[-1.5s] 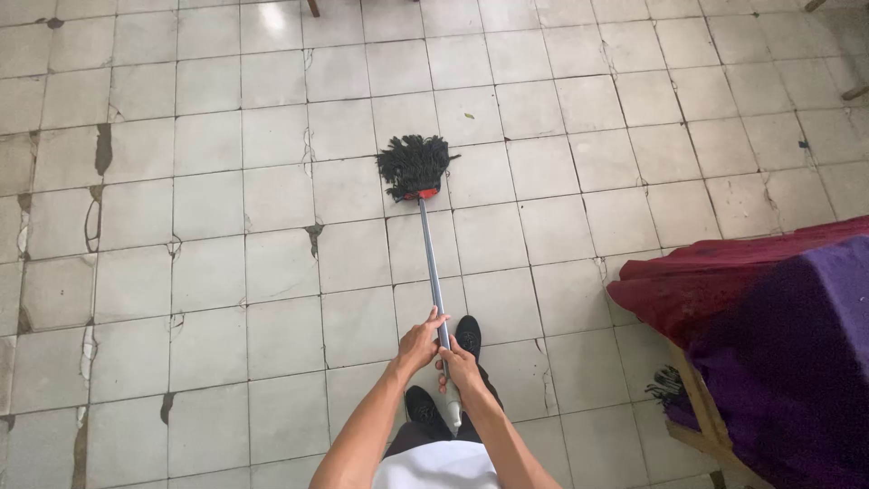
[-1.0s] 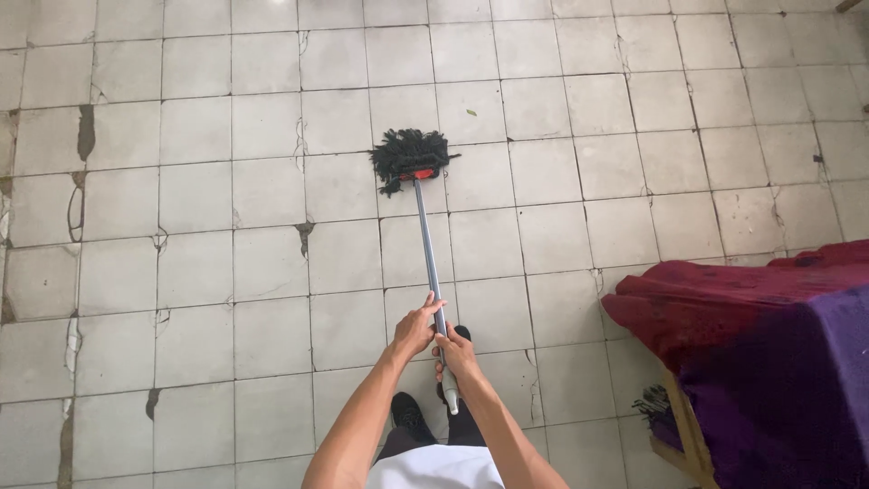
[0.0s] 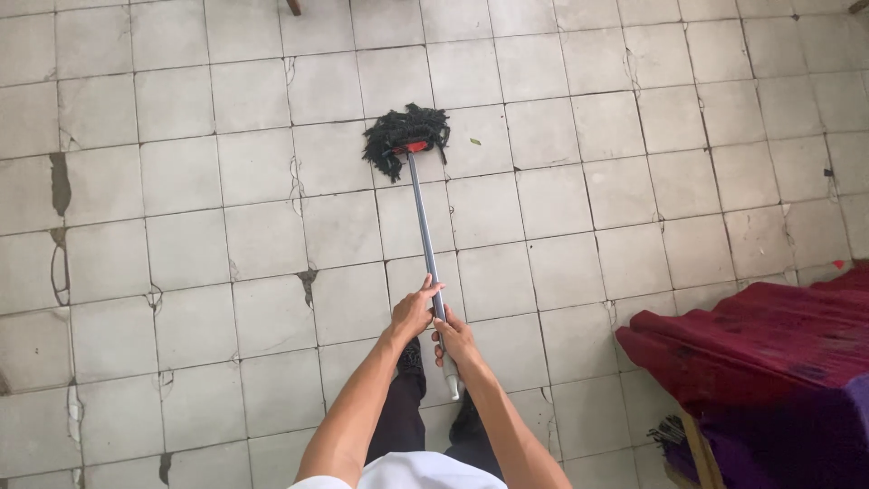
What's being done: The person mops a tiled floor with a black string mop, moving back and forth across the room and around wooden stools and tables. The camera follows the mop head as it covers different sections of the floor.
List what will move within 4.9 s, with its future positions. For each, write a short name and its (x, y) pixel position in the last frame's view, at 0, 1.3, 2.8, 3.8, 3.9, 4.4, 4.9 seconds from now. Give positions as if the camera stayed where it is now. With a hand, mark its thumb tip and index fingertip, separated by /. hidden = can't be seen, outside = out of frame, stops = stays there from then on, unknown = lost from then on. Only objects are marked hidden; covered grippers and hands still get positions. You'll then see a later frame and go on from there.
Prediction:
black string mop with grey handle: (421, 211) (454, 323) (446, 279) (466, 359) (465, 355) (463, 303) (441, 212)
left hand: (436, 310)/(446, 285) (480, 418)/(485, 391) (467, 368)/(477, 343) (493, 448)/(500, 420) (492, 449)/(499, 420) (488, 391)/(494, 364) (458, 303)/(468, 281)
right hand: (435, 320)/(443, 307) (479, 435)/(484, 412) (468, 382)/(471, 362) (494, 466)/(498, 438) (492, 464)/(497, 436) (489, 408)/(496, 384) (461, 314)/(469, 300)

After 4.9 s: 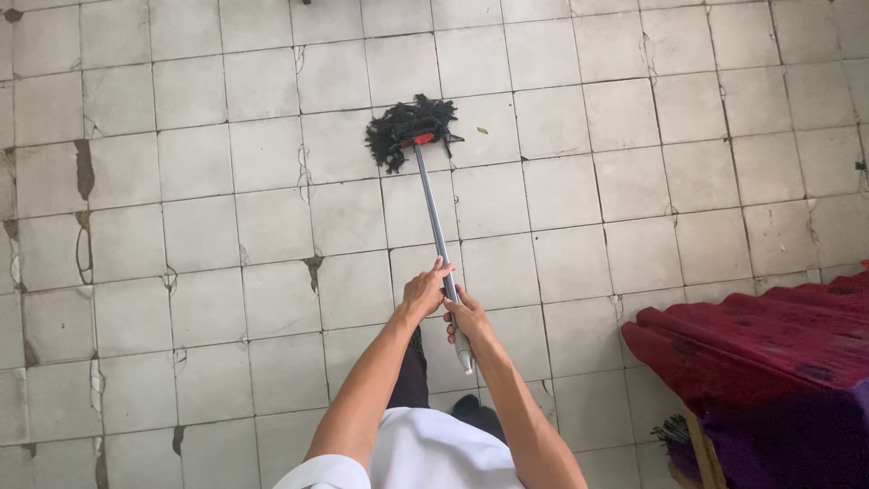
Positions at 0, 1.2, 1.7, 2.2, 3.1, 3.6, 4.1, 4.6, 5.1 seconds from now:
black string mop with grey handle: (429, 200) (416, 116) (393, 54) (393, 53) (432, 119) (505, 82) (521, 170) (535, 156) (518, 176)
left hand: (445, 291)/(456, 269) (433, 205)/(443, 183) (400, 149)/(412, 131) (397, 143)/(412, 121) (454, 196)/(454, 170) (509, 173)/(508, 155) (496, 249)/(512, 230) (512, 239)/(522, 227) (483, 250)/(506, 236)
right hand: (446, 302)/(456, 288) (433, 209)/(445, 204) (394, 146)/(410, 150) (395, 148)/(404, 156) (424, 216)/(419, 219) (464, 201)/(475, 192) (477, 254)/(475, 254) (488, 249)/(489, 247) (487, 257)/(483, 260)

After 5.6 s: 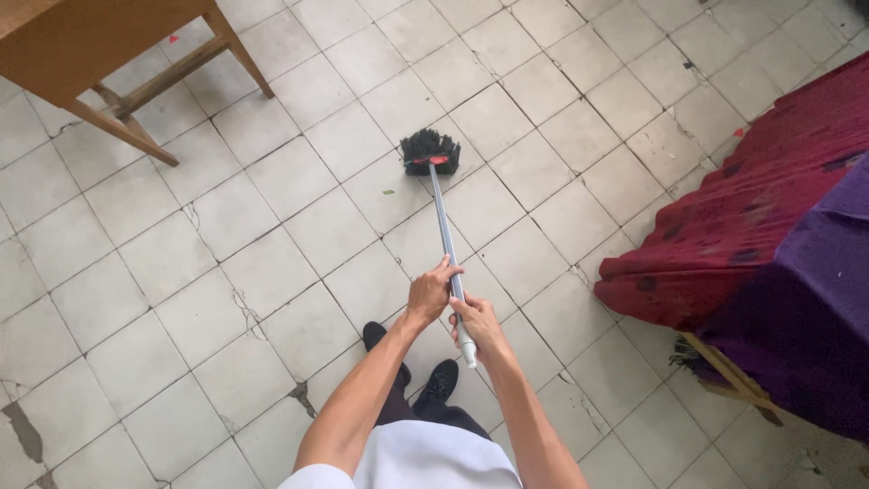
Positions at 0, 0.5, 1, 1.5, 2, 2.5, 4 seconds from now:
black string mop with grey handle: (441, 212) (429, 190) (416, 157) (433, 107) (450, 53) outside outside
left hand: (447, 283)/(465, 273) (428, 272)/(447, 256) (411, 237)/(429, 221) (431, 187)/(447, 174) (456, 131)/(469, 117) (439, 54)/(453, 43) outside
right hand: (448, 300)/(453, 297) (434, 277)/(439, 277) (417, 243)/(427, 242) (434, 193)/(444, 194) (461, 132)/(468, 136) (443, 55)/(452, 62) outside

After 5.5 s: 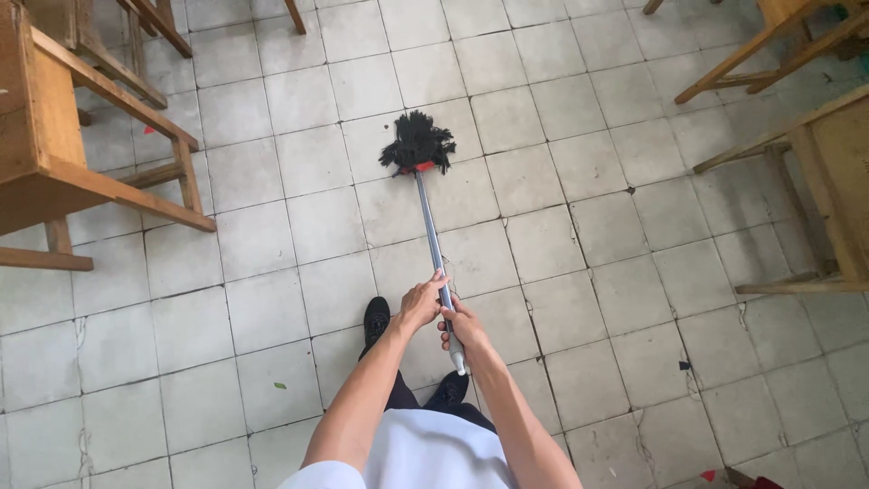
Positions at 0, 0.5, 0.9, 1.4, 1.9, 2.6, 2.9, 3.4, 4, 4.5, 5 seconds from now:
black string mop with grey handle: (429, 220) (437, 244) (431, 194) (418, 113) (428, 138) (453, 205) (465, 222) (463, 228) (445, 149) (438, 119) (450, 166)
left hand: (441, 302)/(452, 278) (448, 333)/(460, 305) (443, 278)/(455, 255) (432, 192)/(443, 172) (447, 221)/(455, 196) (466, 272)/(480, 254) (476, 279)/(488, 269) (473, 291)/(485, 269) (454, 220)/(465, 201) (450, 192)/(459, 173) (461, 239)/(472, 220)
right hand: (442, 308)/(450, 298) (451, 338)/(454, 327) (446, 286)/(451, 280) (431, 195)/(439, 194) (445, 217)/(445, 225) (472, 284)/(469, 291) (487, 317)/(482, 322) (482, 311)/(478, 316) (464, 230)/(460, 236) (457, 197)/(458, 206) (473, 249)/(472, 253)

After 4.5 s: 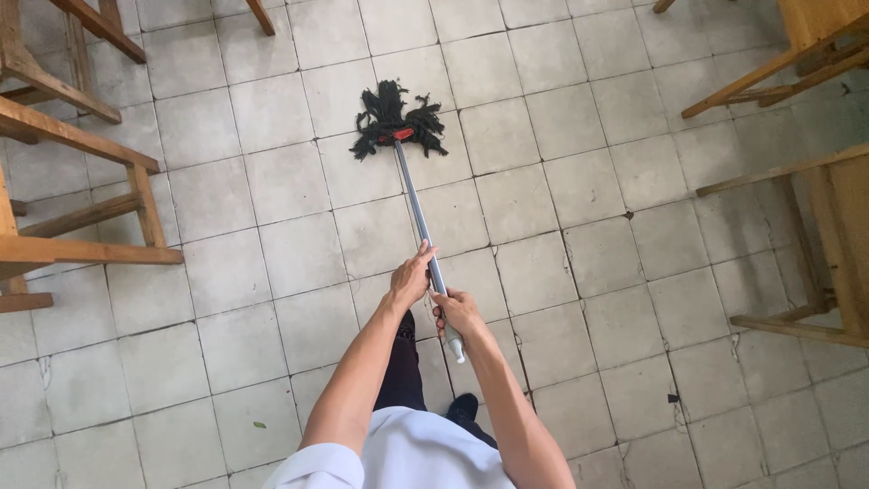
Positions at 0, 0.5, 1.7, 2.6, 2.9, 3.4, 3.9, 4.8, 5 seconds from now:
black string mop with grey handle: (411, 193) (426, 248) (443, 352) (422, 395) (434, 414) (474, 478) outside (471, 459) (463, 438)
left hand: (427, 273)/(437, 249) (439, 324)/(452, 300) (453, 429)/(466, 403) (429, 473)/(443, 446) (442, 488)/(456, 461) outside outside outside outside/(487, 484)
right hand: (432, 295)/(434, 295) (450, 356)/(450, 351) (462, 474)/(461, 462) outside outside outside outside outside outside

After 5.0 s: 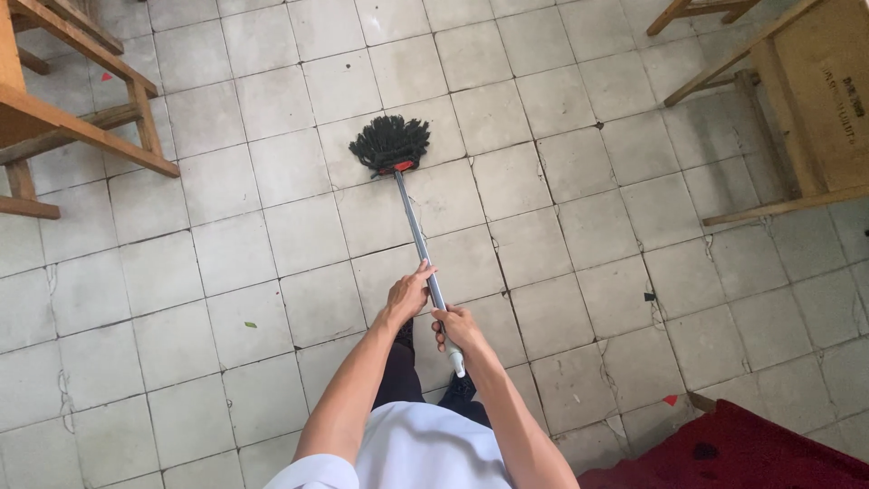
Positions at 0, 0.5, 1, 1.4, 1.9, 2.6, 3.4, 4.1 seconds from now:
black string mop with grey handle: (411, 216) (406, 212) (418, 247) (425, 263) (424, 238) (404, 171) (409, 185) (428, 264)
left hand: (427, 290)/(438, 270) (420, 285)/(431, 264) (433, 315)/(445, 291) (442, 329)/(452, 305) (444, 319)/(448, 288) (420, 253)/(428, 225) (425, 268)/(431, 243) (439, 336)/(452, 309)
right hand: (432, 312)/(435, 311) (423, 304)/(425, 308) (437, 352)/(449, 331) (448, 366)/(458, 345) (448, 336)/(455, 320) (426, 262)/(435, 253) (426, 275)/(436, 268) (445, 359)/(456, 344)

